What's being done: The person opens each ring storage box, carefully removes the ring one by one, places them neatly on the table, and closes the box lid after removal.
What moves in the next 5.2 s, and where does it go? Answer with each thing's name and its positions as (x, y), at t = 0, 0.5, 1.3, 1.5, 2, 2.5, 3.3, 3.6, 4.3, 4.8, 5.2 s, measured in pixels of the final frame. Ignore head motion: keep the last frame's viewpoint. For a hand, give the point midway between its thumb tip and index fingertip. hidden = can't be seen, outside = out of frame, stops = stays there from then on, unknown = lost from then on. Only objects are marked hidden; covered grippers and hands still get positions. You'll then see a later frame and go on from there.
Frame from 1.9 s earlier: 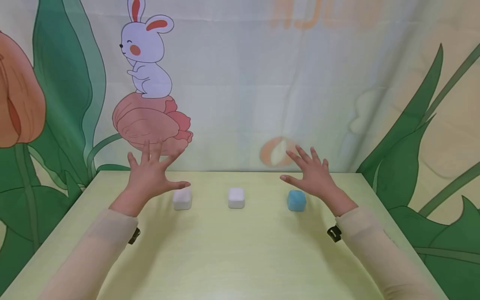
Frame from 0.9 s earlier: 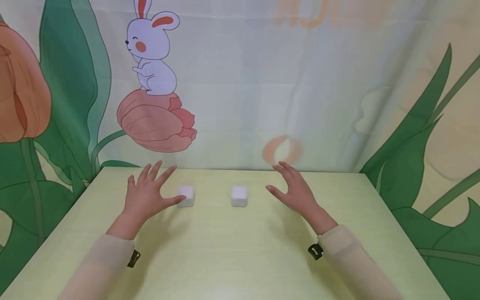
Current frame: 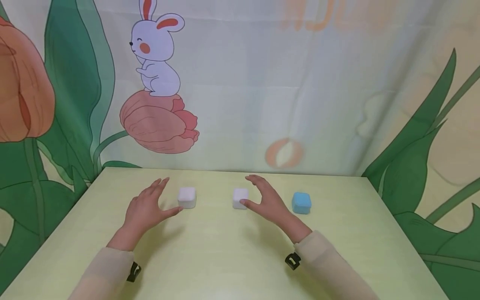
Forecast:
right hand: (239, 184) (223, 187) (208, 191) (205, 191) (199, 193) (196, 192) (192, 190) stops

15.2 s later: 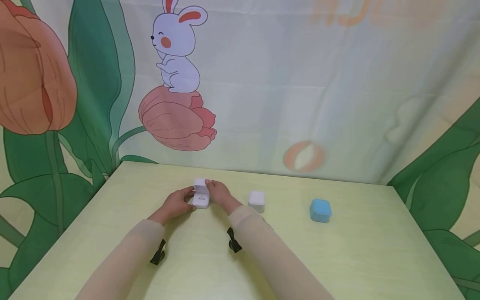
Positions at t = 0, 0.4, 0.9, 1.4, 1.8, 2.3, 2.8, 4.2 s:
right hand: (207, 177) (207, 177) (208, 178) (210, 178) (213, 180) (213, 184) (211, 189) (204, 193)

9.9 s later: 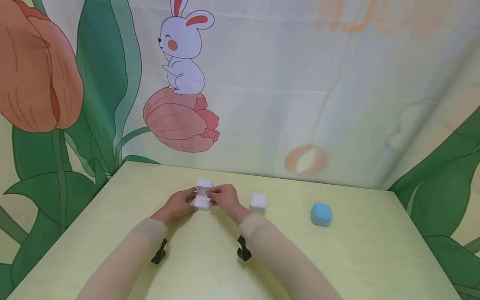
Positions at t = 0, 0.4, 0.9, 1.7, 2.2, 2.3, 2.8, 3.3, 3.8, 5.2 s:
silver ring: (204, 195) (203, 194) (199, 196) (192, 212) (189, 223) (189, 224) (187, 232) stops
right hand: (206, 190) (205, 189) (202, 190) (195, 205) (193, 214) (192, 215) (191, 222) (190, 224) (191, 224) (195, 227)

